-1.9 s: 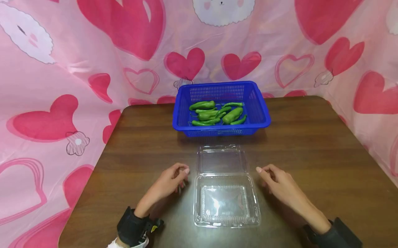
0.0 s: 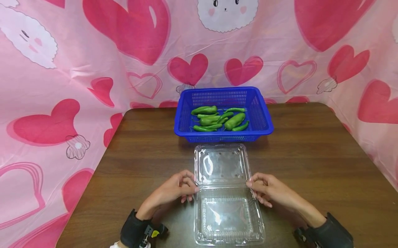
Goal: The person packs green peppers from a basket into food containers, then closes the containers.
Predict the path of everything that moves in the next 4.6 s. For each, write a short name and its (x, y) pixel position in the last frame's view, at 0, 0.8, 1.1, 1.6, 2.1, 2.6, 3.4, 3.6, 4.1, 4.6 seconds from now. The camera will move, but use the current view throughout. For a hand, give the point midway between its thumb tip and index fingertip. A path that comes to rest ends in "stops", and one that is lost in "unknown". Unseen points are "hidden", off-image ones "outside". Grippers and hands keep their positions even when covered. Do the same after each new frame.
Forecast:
clear plastic clamshell container: (226, 195) (222, 192) (220, 188) (215, 182) (209, 177) (203, 173) (197, 168) (196, 167) (193, 166) (191, 165)
left hand: (197, 188) (194, 188) (193, 186) (189, 181) (185, 174) (182, 170) (176, 166) (175, 166) (174, 165) (171, 165)
right hand: (249, 189) (244, 185) (242, 182) (236, 177) (230, 172) (224, 167) (216, 161) (215, 159) (213, 158) (209, 157)

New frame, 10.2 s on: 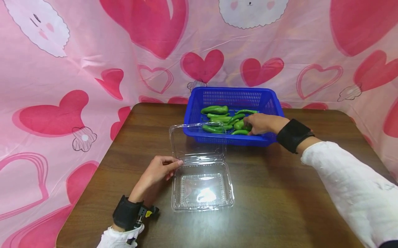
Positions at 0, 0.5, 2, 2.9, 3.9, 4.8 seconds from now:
pair of green peppers: (243, 130) (244, 125) (251, 121) (243, 138) (222, 167) (195, 185)
right hand: (248, 132) (249, 126) (258, 124) (249, 141) (228, 168) (202, 184)

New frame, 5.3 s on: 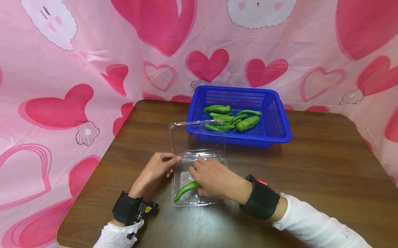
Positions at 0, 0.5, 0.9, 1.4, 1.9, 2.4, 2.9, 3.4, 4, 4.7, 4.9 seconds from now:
pair of green peppers: (191, 187) (191, 188) (193, 188) (194, 188) (200, 182) stops
right hand: (196, 184) (195, 187) (196, 188) (195, 188) (210, 168) (237, 126) (233, 123) (228, 124) (228, 130) stops

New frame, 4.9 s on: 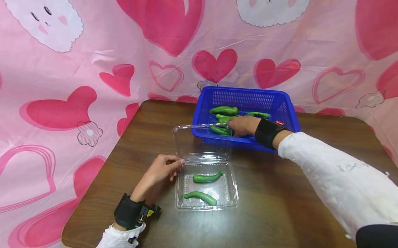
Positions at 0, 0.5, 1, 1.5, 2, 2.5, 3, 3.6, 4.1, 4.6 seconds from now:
pair of green peppers: (223, 130) (224, 130) (226, 130) (227, 130) (231, 130) (235, 127) (242, 124) (254, 122) (259, 124) (258, 127)
right hand: (233, 133) (235, 133) (236, 134) (235, 133) (239, 132) (245, 131) (253, 129) (264, 128) (270, 131) (268, 137)

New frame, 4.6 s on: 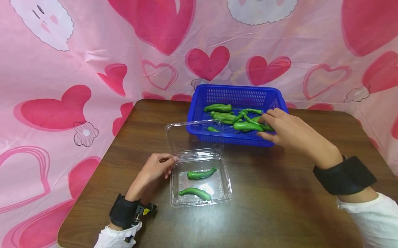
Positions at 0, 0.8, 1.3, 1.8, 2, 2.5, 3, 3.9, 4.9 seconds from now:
pair of green peppers: (250, 123) (228, 155) (209, 168) (196, 179) (194, 181) (194, 183) (194, 185) (196, 187) (196, 189)
right hand: (260, 133) (238, 160) (216, 173) (205, 183) (204, 185) (203, 187) (204, 187) (204, 189) (204, 190)

